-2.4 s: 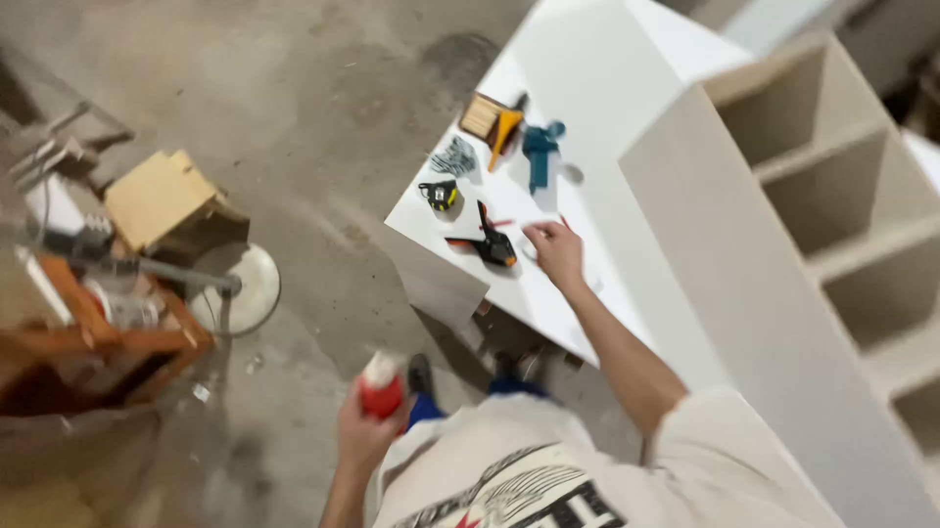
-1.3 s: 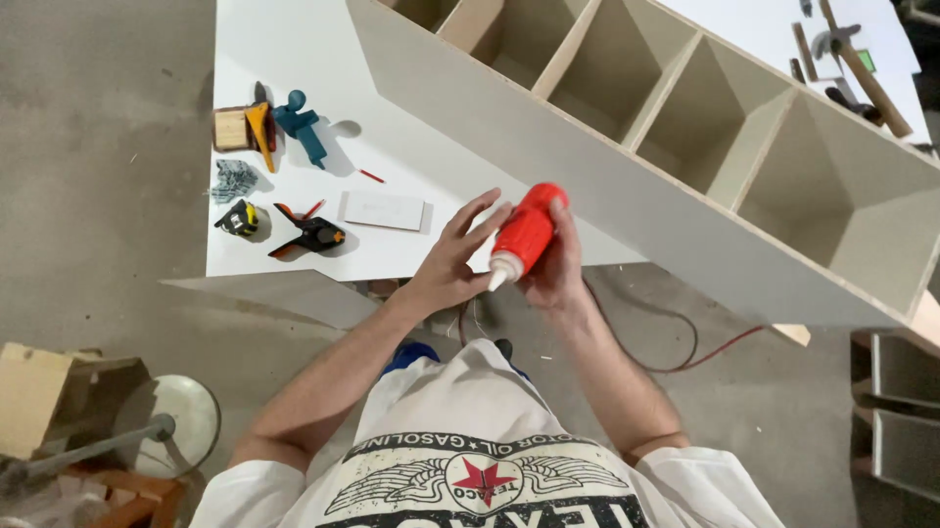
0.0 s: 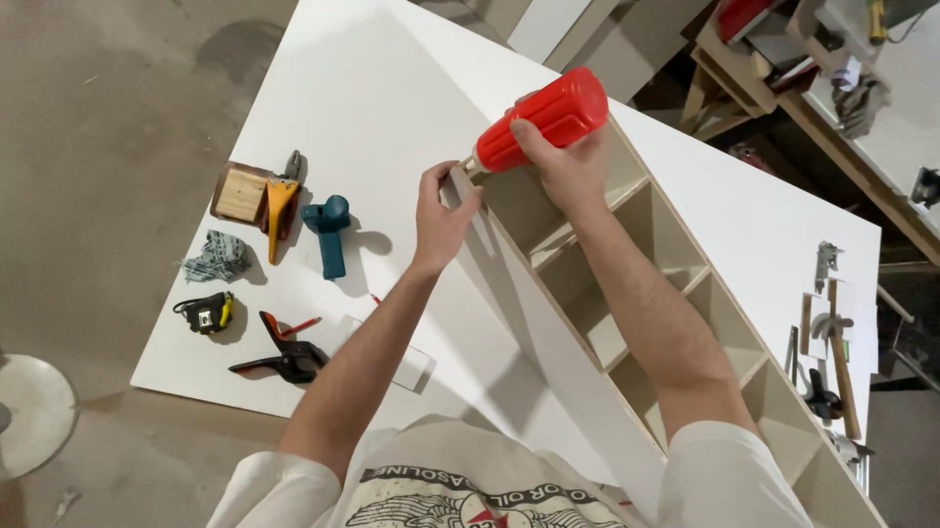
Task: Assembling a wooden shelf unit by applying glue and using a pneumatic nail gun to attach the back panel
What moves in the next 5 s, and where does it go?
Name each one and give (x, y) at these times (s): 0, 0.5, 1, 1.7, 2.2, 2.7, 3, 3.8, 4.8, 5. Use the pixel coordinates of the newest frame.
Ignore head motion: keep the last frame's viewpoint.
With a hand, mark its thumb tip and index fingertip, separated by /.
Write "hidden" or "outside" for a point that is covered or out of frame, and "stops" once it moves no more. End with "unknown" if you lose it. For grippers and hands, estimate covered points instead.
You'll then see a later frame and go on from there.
red glue bottle: (540, 122) (523, 118) (525, 116) (542, 106) (566, 94) (589, 79) (606, 72) (649, 49) (677, 61) (685, 73)
right hand: (517, 119)/(526, 107) (502, 117)/(509, 104) (499, 118)/(508, 105) (522, 104)/(537, 92) (549, 88)/(577, 72) (575, 70)/(599, 61) (592, 60)/(618, 51) (638, 30)/(665, 24) (674, 40)/(700, 36) (681, 53)/(706, 50)

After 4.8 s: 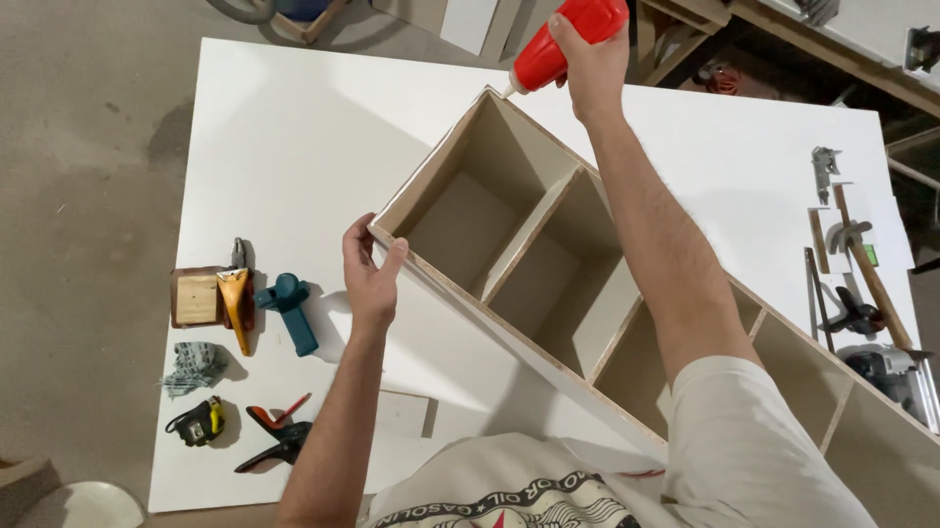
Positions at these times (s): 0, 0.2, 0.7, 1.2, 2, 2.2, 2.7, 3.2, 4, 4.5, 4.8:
red glue bottle: (567, 40) (578, 49) (608, 73) (643, 98) (700, 151) (715, 165) (745, 191) (780, 224) (846, 282) (884, 321) (904, 338)
left hand: (398, 241)/(372, 216) (398, 240)/(371, 215) (394, 238)/(368, 214) (388, 237)/(361, 212) (552, 344)/(551, 328) (602, 373)/(604, 365) (605, 353)/(609, 341) (603, 354)/(609, 340) (614, 356)/(614, 343) (710, 438)/(711, 427) (711, 448)/(710, 420)
right hand: (553, 22)/(583, 5) (565, 32)/(593, 18) (596, 59)/(628, 41) (629, 87)/(665, 69) (689, 141)/(725, 123) (703, 154)/(738, 138) (737, 181)/(769, 166) (772, 213)/(803, 200) (842, 270)/(871, 261) (883, 309)/(916, 298) (901, 327)/(929, 319)

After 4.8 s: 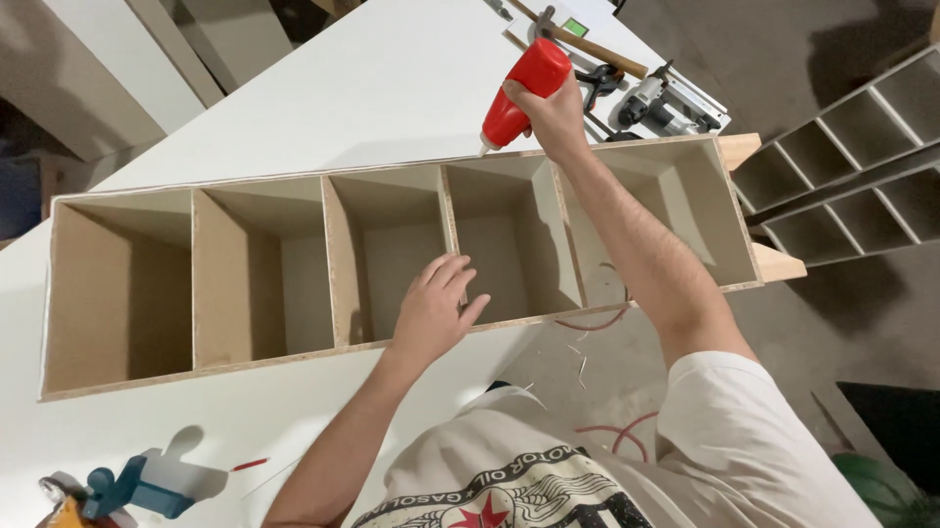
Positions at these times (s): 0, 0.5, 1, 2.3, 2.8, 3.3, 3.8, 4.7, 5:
red glue bottle: (526, 94) (570, 93) (614, 94) (716, 95) (753, 95) (780, 96) (793, 98) (796, 126) (802, 139)
left hand: (484, 296)/(472, 275) (479, 297)/(467, 271) (478, 298)/(467, 270) (590, 312)/(583, 273) (586, 313)/(581, 274) stops
right hand: (509, 90)/(530, 65) (554, 90)/(578, 66) (597, 90)/(619, 71) (704, 86)/(726, 77) (742, 85)/(766, 77) (770, 86)/(795, 82) (785, 84)/(810, 83) (792, 111)/(819, 110) (798, 124)/(823, 123)

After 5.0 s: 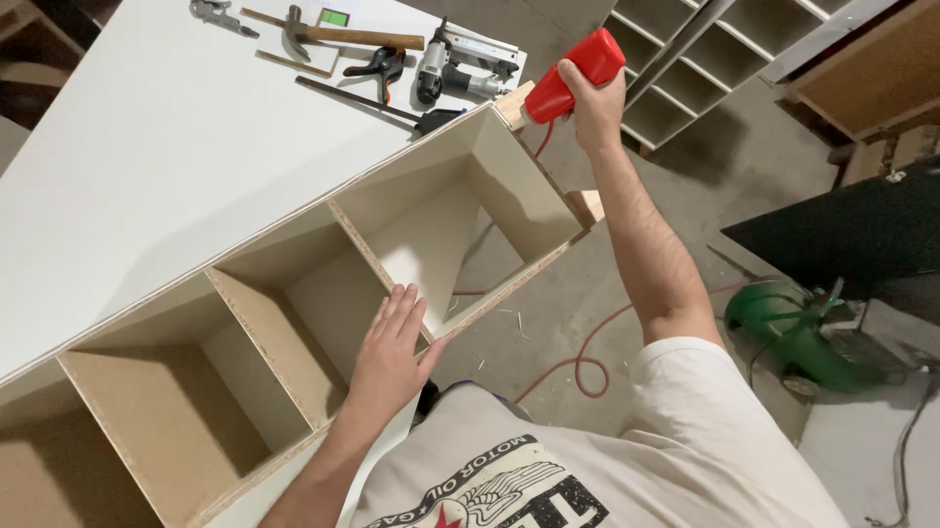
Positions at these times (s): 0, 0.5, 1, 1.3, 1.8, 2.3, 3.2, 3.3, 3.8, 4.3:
red glue bottle: (573, 76) (592, 100) (610, 123) (619, 135) (636, 155) (640, 169) (657, 189) (657, 190) (629, 210) (54, 484)
left hand: (446, 338)/(425, 303) (443, 338)/(423, 300) (443, 339)/(423, 298) (443, 338)/(421, 297) (443, 338)/(421, 298) (441, 337)/(420, 299) (440, 336)/(420, 297) (440, 335)/(419, 297) (439, 359)/(417, 323) outside
right hand: (561, 65)/(585, 53) (581, 88)/(604, 78) (602, 110)/(626, 99) (612, 121)/(636, 106) (627, 142)/(651, 131) (634, 156)/(646, 157) (648, 178)/(661, 175) (649, 179)/(671, 171) (632, 194)/(649, 178) (26, 514)/(1, 455)

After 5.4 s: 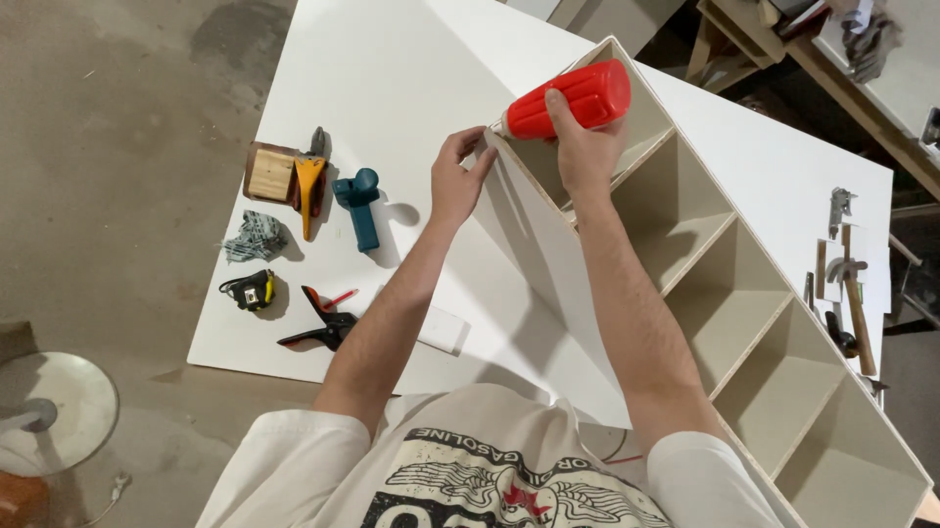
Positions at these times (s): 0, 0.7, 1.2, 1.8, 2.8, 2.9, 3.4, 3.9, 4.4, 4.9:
red glue bottle: (566, 101) (570, 106) (586, 125) (616, 167) (655, 235) (659, 241) (676, 269) (697, 304) (717, 337) (740, 366)
left hand: (491, 148)/(484, 130) (491, 148)/(483, 129) (491, 149)/(482, 129) (492, 151)/(485, 132) (494, 151)/(481, 130) (494, 150)/(480, 130) (494, 166)/(472, 138) (594, 309)/(587, 301) (613, 332)/(605, 322) (614, 328)/(597, 323)
right hand: (550, 95)/(588, 87) (554, 99)/(594, 90) (572, 119)/(602, 111) (607, 161)/(630, 153) (643, 232)/(676, 225) (644, 239)/(679, 232) (663, 264)/(695, 260) (682, 300)/(711, 293) (702, 332)/(735, 328) (723, 360)/(752, 358)

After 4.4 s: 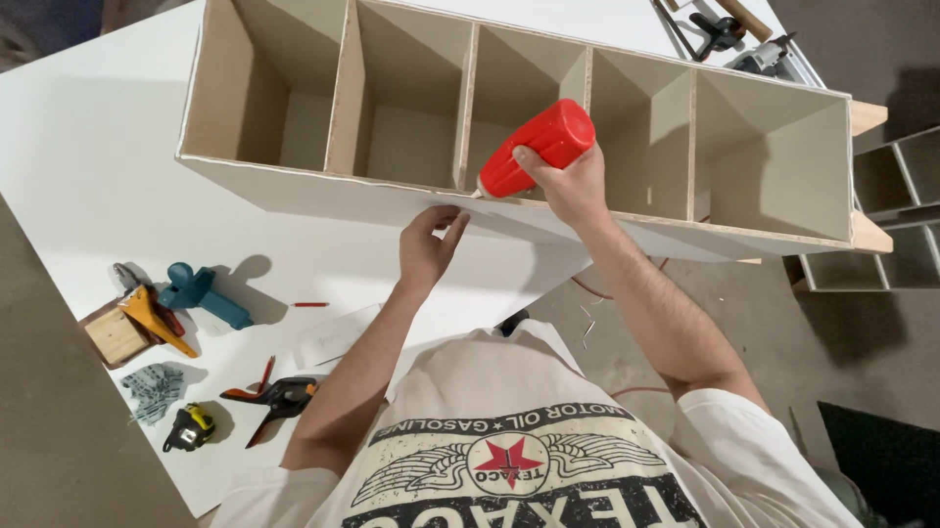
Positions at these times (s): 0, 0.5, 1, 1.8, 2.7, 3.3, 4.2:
red glue bottle: (536, 150) (573, 157) (617, 169) (696, 185) (773, 204) (819, 215) (909, 230)
left hand: (469, 217)/(459, 213) (470, 211)/(460, 217) (472, 215)/(466, 217) (554, 230)/(545, 229) (595, 239)/(586, 236) (612, 244)/(606, 235) (621, 247)/(616, 240)
right hand: (519, 157)/(545, 128) (555, 165)/(579, 140) (601, 174)/(623, 150) (675, 188)/(698, 169) (760, 203)/(777, 192) (801, 212)/(820, 200) (901, 220)/(915, 215)

